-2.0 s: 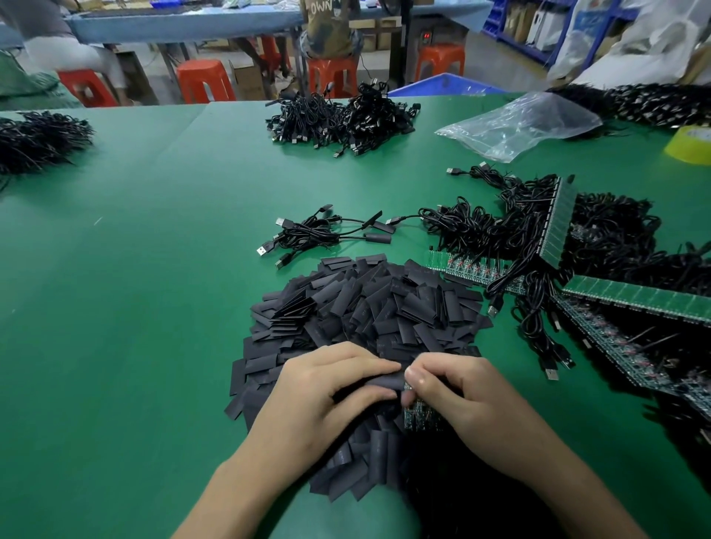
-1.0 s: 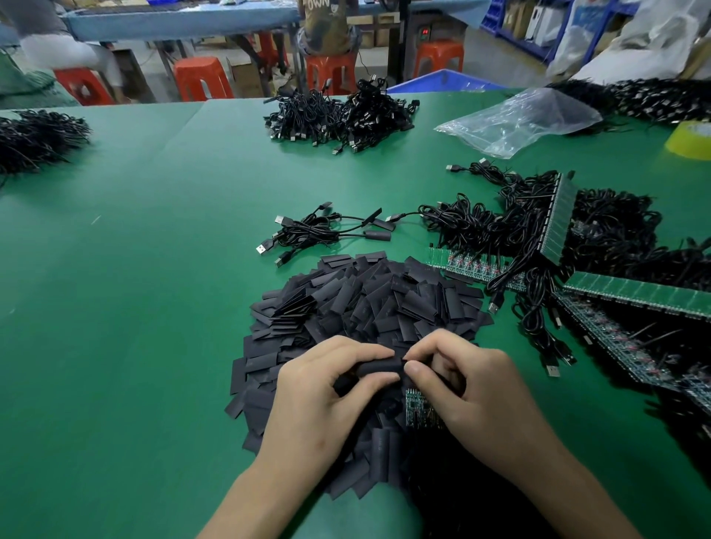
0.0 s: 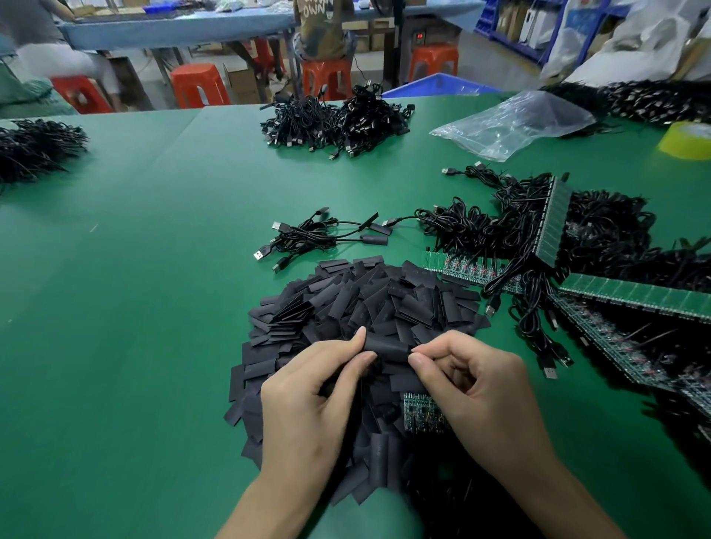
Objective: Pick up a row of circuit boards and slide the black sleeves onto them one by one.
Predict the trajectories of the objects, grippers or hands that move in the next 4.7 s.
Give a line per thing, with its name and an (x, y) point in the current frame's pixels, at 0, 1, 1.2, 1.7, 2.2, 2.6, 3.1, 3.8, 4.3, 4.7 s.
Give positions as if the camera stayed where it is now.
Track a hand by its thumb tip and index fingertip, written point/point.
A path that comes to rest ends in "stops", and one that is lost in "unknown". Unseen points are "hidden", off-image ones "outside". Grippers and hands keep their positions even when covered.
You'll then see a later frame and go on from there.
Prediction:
row of green circuit boards with cables: (425, 413) (425, 413) (425, 413) (440, 414) (438, 401) (430, 406) (438, 391) (420, 407) stops
black USB cable with small circuit board: (409, 352) (307, 216) (315, 229) (291, 249) stops
black sleeve: (387, 349) (368, 198) (364, 247) stops
black USB cable with small circuit board: hidden hidden hidden hidden hidden (400, 408) (386, 381) (534, 316) (423, 350) (421, 364)
left hand: (366, 356)/(365, 328) (311, 220)/(303, 212) (319, 224)/(304, 210) (450, 437)/(425, 368) (420, 419)/(411, 395) (408, 410)/(408, 401) (398, 383)/(387, 374) (408, 406)/(400, 378) (370, 370)/(368, 374) (387, 378)/(386, 358)
right hand: (409, 359)/(415, 373) (539, 285)/(482, 324) (538, 291)/(485, 326) (452, 327)/(436, 360) (410, 400)/(420, 408) (404, 399)/(415, 407) (401, 396)/(390, 374) (516, 270)/(500, 318) (404, 356)/(416, 370) (402, 373)/(401, 381)

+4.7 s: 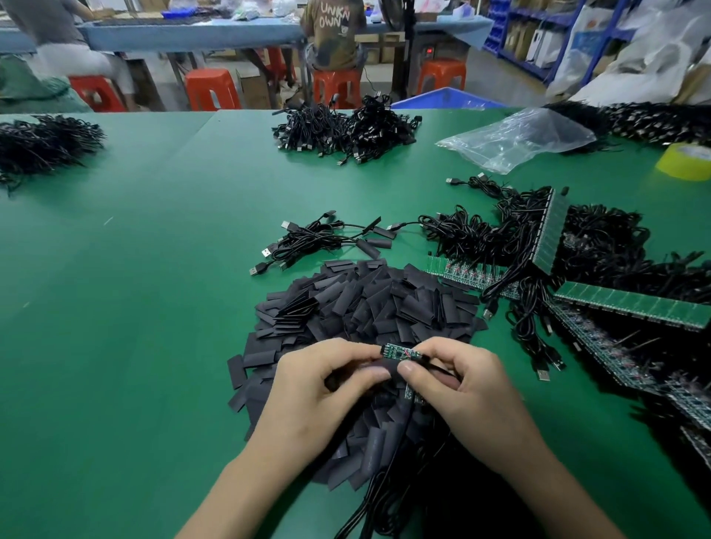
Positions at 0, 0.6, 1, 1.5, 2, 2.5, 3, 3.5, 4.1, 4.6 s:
black USB cable with small circuit board: (420, 358) (418, 353) (412, 362) (409, 370) (411, 374) (408, 375) (407, 376) (407, 371) (407, 371) (415, 353)
black sleeve: (378, 365) (378, 353) (377, 358) (388, 371) (391, 374) (391, 376) (391, 379) (389, 373) (390, 375) (391, 347)
left hand: (387, 369)/(386, 351) (375, 363)/(375, 342) (377, 366)/(377, 346) (385, 377)/(387, 355) (387, 381)/(387, 360) (388, 384)/(387, 361) (390, 384)/(391, 363) (389, 383)/(387, 358) (390, 383)/(388, 360) (371, 357)/(365, 337)
right hand: (401, 366)/(400, 373) (422, 351)/(429, 384) (410, 362)/(423, 395) (407, 369)/(411, 390) (411, 375)/(414, 390) (409, 378)/(413, 393) (404, 380)/(405, 391) (409, 373)/(411, 386) (405, 376)/(407, 387) (414, 356)/(416, 374)

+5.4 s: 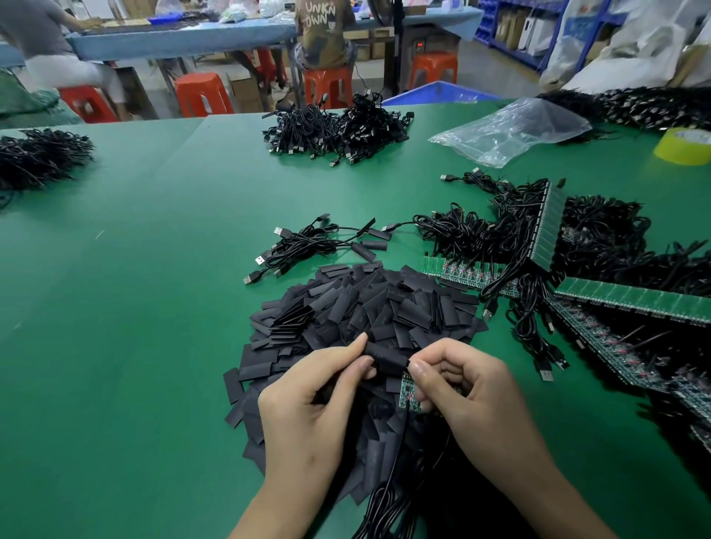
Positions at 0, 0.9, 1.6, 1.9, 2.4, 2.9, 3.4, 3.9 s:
row of green circuit boards with cables: (416, 395) (416, 395) (416, 395) (463, 402) (458, 397) (454, 400) (460, 404) (462, 408)
black USB cable with small circuit board: (409, 366) (495, 296) (333, 227) (309, 241) stops
black sleeve: (387, 358) (527, 236) (359, 221) stops
black USB cable with small circuit board: hidden hidden hidden hidden hidden (420, 397) (421, 408) (405, 373)
left hand: (362, 361)/(366, 335) (451, 341)/(436, 338) (357, 258)/(352, 259) (449, 398)/(425, 363) (422, 397)/(423, 370) (437, 408)/(421, 400) (433, 407)/(430, 404) (417, 373)/(405, 366)
right hand: (411, 365)/(410, 383) (531, 293)/(514, 261) (547, 286)/(488, 329) (488, 309)/(455, 345) (423, 392)/(425, 390) (425, 393)/(427, 399) (427, 397)/(427, 405) (420, 392)/(405, 384)

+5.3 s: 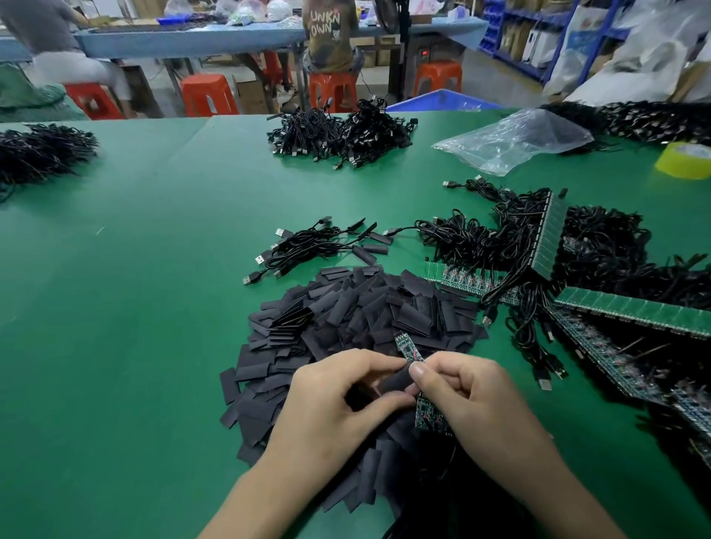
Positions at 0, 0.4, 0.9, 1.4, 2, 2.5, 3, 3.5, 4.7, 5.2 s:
black USB cable with small circuit board: (413, 356) (419, 373) (414, 403) (414, 405) (414, 389) (412, 371) (410, 369) (412, 371) (406, 377) (420, 373)
black sleeve: (397, 379) (379, 367) (383, 395) (392, 406) (394, 392) (384, 373) (387, 374) (390, 375) (392, 381) (403, 378)
left hand: (412, 395)/(410, 363) (374, 377)/(376, 354) (379, 393)/(389, 374) (394, 411)/(403, 384) (395, 394)/(400, 376) (387, 379)/(389, 360) (386, 379)/(388, 359) (384, 377)/(386, 361) (389, 383)/(390, 360) (392, 387)/(393, 361)
right hand: (411, 366)/(407, 397) (421, 381)/(464, 419) (412, 411)/(452, 437) (409, 411)/(433, 438) (415, 396)/(419, 404) (416, 381)/(419, 386) (413, 377)/(413, 377) (412, 377)/(413, 381) (406, 379)/(403, 389) (418, 370)/(422, 391)

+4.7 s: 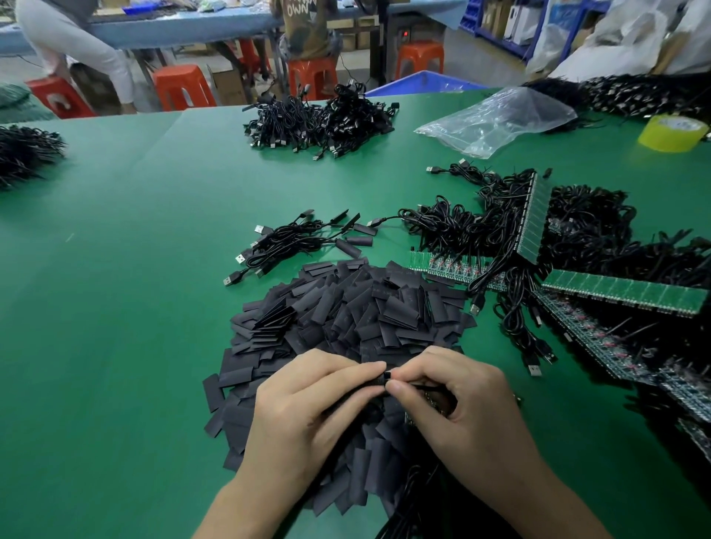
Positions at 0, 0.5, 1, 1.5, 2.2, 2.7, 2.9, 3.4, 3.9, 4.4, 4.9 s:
row of green circuit boards with cables: (424, 407) (424, 407) (424, 407) (424, 407) (424, 407) (424, 407) (424, 407) (424, 407) (424, 407) (424, 407) (446, 424)
black USB cable with small circuit board: (389, 378) (403, 373) (402, 368) (407, 376) (404, 371) (402, 367) (405, 363) (484, 317) (301, 223) (290, 239) (290, 239)
black sleeve: (378, 379) (389, 376) (384, 371) (389, 386) (385, 379) (382, 377) (382, 370) (508, 219) (304, 214) hidden hidden
left hand: (375, 382)/(375, 358) (378, 385)/(379, 359) (379, 385)/(383, 355) (374, 402)/(383, 376) (368, 391)/(377, 368) (371, 386)/(377, 364) (364, 372)/(373, 360) (449, 414)/(451, 364) (291, 231)/(286, 232) (409, 350)/(400, 330) (435, 427)/(420, 405)
right hand: (392, 378)/(390, 387) (404, 367)/(408, 388) (406, 365)/(410, 386) (409, 369)/(413, 387) (411, 362)/(404, 369) (406, 369)/(398, 366) (402, 369)/(398, 367) (488, 287)/(472, 302) (480, 303)/(463, 292) (464, 311)/(466, 314) (430, 344)/(437, 357)

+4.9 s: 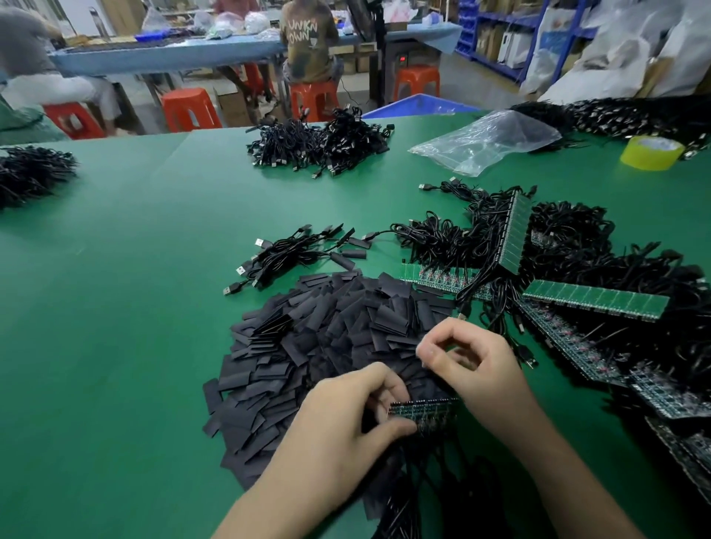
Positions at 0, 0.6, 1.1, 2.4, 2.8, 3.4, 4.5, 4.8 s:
row of green circuit boards with cables: (423, 415) (414, 396) (409, 400) (393, 395) stops
black USB cable with small circuit board: hidden hidden (380, 404) (445, 337) (444, 320) (408, 332) (392, 365) (390, 374)
black sleeve: hidden hidden hidden hidden (326, 350) (302, 348) (363, 361) (363, 368)
left hand: (419, 424)/(405, 403) (397, 407)/(385, 400) (397, 409)/(389, 405) (342, 353)/(336, 344) (349, 345)/(337, 341) (311, 338)/(314, 343) (353, 368)/(358, 349) (354, 371)/(359, 355)
right hand: (414, 347)/(420, 359) (389, 398)/(396, 405) (387, 400)/(394, 408) (444, 338)/(451, 379) (447, 330)/(442, 368) (407, 340)/(397, 371) (399, 363)/(438, 393) (391, 372)/(432, 401)

